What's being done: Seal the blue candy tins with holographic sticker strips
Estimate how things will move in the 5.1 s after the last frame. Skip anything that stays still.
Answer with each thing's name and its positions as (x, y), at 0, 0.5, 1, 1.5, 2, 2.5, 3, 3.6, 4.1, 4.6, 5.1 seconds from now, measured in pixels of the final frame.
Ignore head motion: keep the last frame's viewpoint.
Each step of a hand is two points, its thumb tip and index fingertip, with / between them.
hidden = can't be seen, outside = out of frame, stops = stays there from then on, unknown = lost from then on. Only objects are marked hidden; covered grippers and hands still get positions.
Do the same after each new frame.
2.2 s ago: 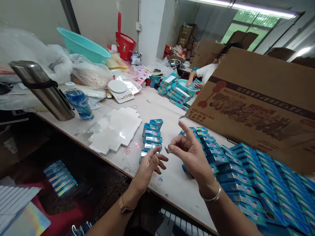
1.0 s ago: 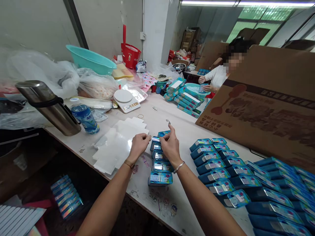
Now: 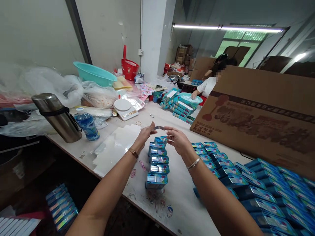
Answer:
holographic sticker strip: (159, 128) (158, 135) (157, 138) (158, 139) (160, 137) (163, 137) (204, 209) (193, 218) (193, 221) (202, 223) outside
blue candy tin: (161, 140) (161, 140) (161, 140) (161, 140) (161, 140) (163, 138) (209, 212) (197, 221) (198, 225) (197, 228) (195, 225)
left hand: (154, 122)/(157, 130) (154, 134)/(154, 138) (153, 139)/(153, 143) (154, 140)/(149, 144) (152, 137)/(153, 140) (165, 142)/(164, 135) (207, 221)/(197, 188) (185, 229)/(185, 216) (179, 222)/(188, 224) (206, 225)/(207, 228) outside
right hand: (167, 131)/(163, 128) (162, 132)/(162, 133) (163, 136)/(161, 138) (164, 137)/(161, 137) (172, 136)/(169, 132) (166, 141)/(165, 133) (214, 217)/(209, 196) (201, 227)/(195, 208) (201, 231)/(195, 213) (201, 231)/(194, 217) outside/(216, 226)

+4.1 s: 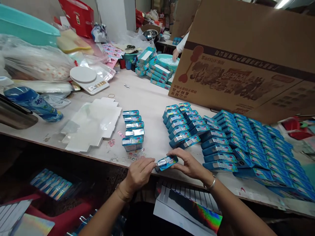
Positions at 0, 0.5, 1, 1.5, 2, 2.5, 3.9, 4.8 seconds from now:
holographic sticker strip: (163, 162) (169, 161) (187, 169) (189, 187) (184, 198) (162, 171) (141, 162) hidden
blue candy tin: (166, 163) (166, 165) (165, 164) (165, 164) (165, 164) (165, 164) (142, 163) (134, 145)
left hand: (151, 165)/(158, 165) (166, 160)/(169, 162) (170, 184)/(194, 184) (173, 207)/(183, 195) (166, 191)/(180, 184) (157, 173)/(156, 184) (149, 164)/(122, 153) (139, 147)/(120, 131)
right hand: (169, 166)/(166, 157) (169, 166)/(165, 160) (206, 157)/(177, 160) (201, 182)/(197, 189) (192, 191)/(197, 197) (168, 165)/(174, 174) (149, 152)/(152, 142) (140, 138)/(142, 127)

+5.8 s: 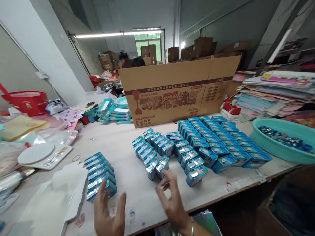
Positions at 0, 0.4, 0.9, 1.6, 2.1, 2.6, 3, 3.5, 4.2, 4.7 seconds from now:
row of sealed blue tins: (187, 157) (187, 157) (180, 158) (151, 158) stops
row of blue candy tins: (199, 146) (199, 146) (199, 146) (199, 146) (199, 146) (197, 144) (197, 145) (193, 151) (185, 162) (183, 165)
left hand: (121, 191)/(101, 183) (157, 131)/(152, 126) (184, 135)/(178, 138) (165, 138)/(163, 140) (195, 146)/(184, 138) (215, 168)/(197, 151) (203, 159)/(189, 147) (197, 168)/(187, 153) (197, 182)/(173, 177) (187, 176)/(165, 172)
right hand: (155, 187)/(158, 171) (196, 184)/(205, 170) unknown

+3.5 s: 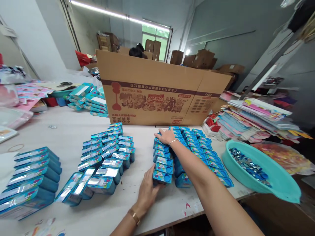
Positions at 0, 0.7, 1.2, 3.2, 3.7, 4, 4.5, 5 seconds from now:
row of blue candy tins: (163, 163) (149, 175) (145, 178) (137, 177) stops
blue candy tin: hidden hidden (167, 149) (167, 149) (165, 147) (167, 147) (157, 208) (138, 209)
left hand: (160, 184)/(156, 164) (153, 202)/(128, 192) (145, 192)/(122, 184) (131, 150)/(133, 159) unknown
right hand: (154, 133)/(159, 131) (151, 147)/(155, 142) (148, 159)/(154, 155) (142, 188)/(149, 176) (156, 147)/(158, 138) (151, 150)/(151, 143) (158, 190)/(157, 185) (145, 200)/(145, 191)

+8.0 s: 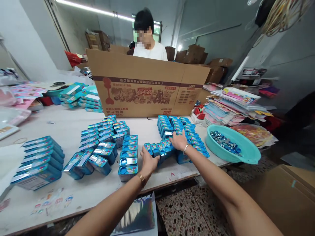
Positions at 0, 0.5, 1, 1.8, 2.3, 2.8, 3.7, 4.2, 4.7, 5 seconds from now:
pair of blue candy tins: (151, 150) (149, 147) (151, 146) (154, 145) (155, 141) (151, 139) (147, 138) (145, 141) (149, 141) (156, 139)
row of blue candy tins: (165, 146) (164, 150) (160, 154) (161, 153) (160, 153) (160, 150) (162, 148) (161, 150) (162, 150) (166, 152)
left hand: (158, 157)/(145, 145) (153, 137)/(147, 135) unknown
right hand: (169, 138)/(172, 136) (169, 139)/(173, 140) (165, 157)/(167, 138) (151, 169)/(154, 155) (157, 168)/(151, 155) (152, 161)/(149, 152) (161, 156)/(169, 145) (160, 158)/(179, 147) (166, 158)/(176, 145) (160, 160)/(176, 153)

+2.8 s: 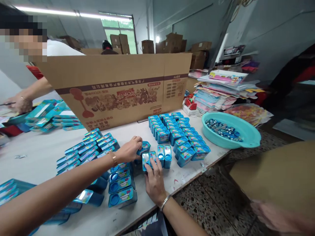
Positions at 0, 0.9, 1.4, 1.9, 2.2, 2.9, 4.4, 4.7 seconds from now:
pair of blue candy tins: (143, 149) (140, 147) (138, 150) (142, 150) (150, 145) (156, 142) (152, 145) (152, 145)
row of blue candy tins: (157, 158) (157, 156) (158, 157) (159, 157) (164, 157) stops
left hand: (140, 156)/(140, 152) (136, 144)/(140, 136) (139, 145)/(140, 140) (144, 171)/(147, 139) (148, 156)/(152, 134) (155, 156)/(151, 127) outside outside
right hand: (149, 174)/(144, 164) (158, 165)/(164, 151) (159, 166)/(177, 149) (164, 165)/(173, 146) (159, 169)/(174, 155) (160, 172)/(180, 157) outside (156, 229)/(161, 210)

